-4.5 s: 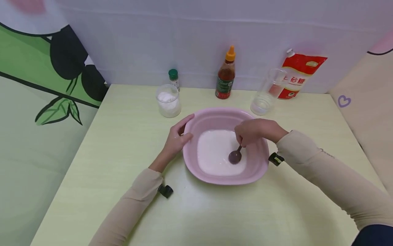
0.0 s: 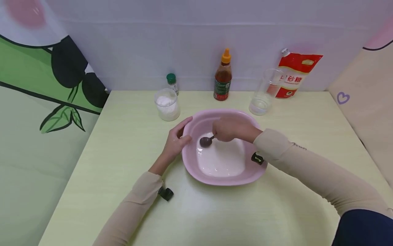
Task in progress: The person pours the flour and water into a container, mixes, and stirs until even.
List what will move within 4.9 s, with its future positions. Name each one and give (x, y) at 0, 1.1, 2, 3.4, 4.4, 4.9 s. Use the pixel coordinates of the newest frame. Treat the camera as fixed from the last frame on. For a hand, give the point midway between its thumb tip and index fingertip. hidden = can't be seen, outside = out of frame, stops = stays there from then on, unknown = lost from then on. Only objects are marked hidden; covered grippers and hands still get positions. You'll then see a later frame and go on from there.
small dark brown spoon: (208, 141) (214, 132) hidden (230, 137) hidden (205, 154)
right hand: (215, 137) (218, 129) unknown

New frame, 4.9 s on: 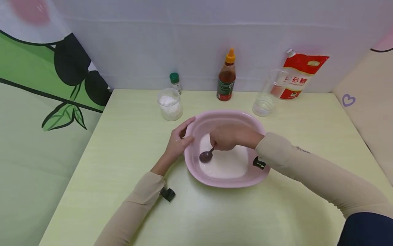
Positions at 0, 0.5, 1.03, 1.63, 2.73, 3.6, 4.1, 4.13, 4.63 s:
small dark brown spoon: (208, 155) (207, 152) (207, 148) (238, 137) (243, 141) (220, 166) (234, 136) (230, 134) (210, 157)

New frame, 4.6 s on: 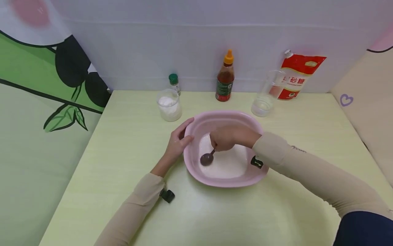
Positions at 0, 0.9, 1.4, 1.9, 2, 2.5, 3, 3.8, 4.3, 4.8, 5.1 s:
small dark brown spoon: (209, 157) (215, 134) (217, 168) (233, 137) (224, 134) (213, 166) (233, 135) (224, 155) (210, 135) (223, 164) (236, 140)
right hand: (214, 150) (216, 131) (222, 158) (233, 129) (227, 128) (219, 156) (234, 128) (227, 147) (214, 132) (227, 154) (237, 131)

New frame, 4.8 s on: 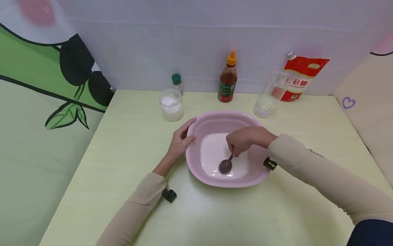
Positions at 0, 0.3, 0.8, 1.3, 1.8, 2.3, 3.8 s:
small dark brown spoon: (227, 165) (239, 141) (213, 138) (241, 158) (220, 133) (228, 168) hidden
right hand: (231, 154) (240, 132) (216, 136) (241, 146) (224, 131) (231, 158) unknown

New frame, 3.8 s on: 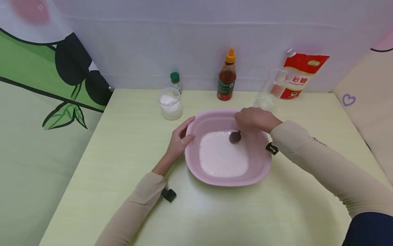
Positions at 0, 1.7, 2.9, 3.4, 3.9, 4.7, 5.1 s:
small dark brown spoon: hidden (208, 145) (209, 151) (213, 143) (217, 136) (241, 143) (213, 140)

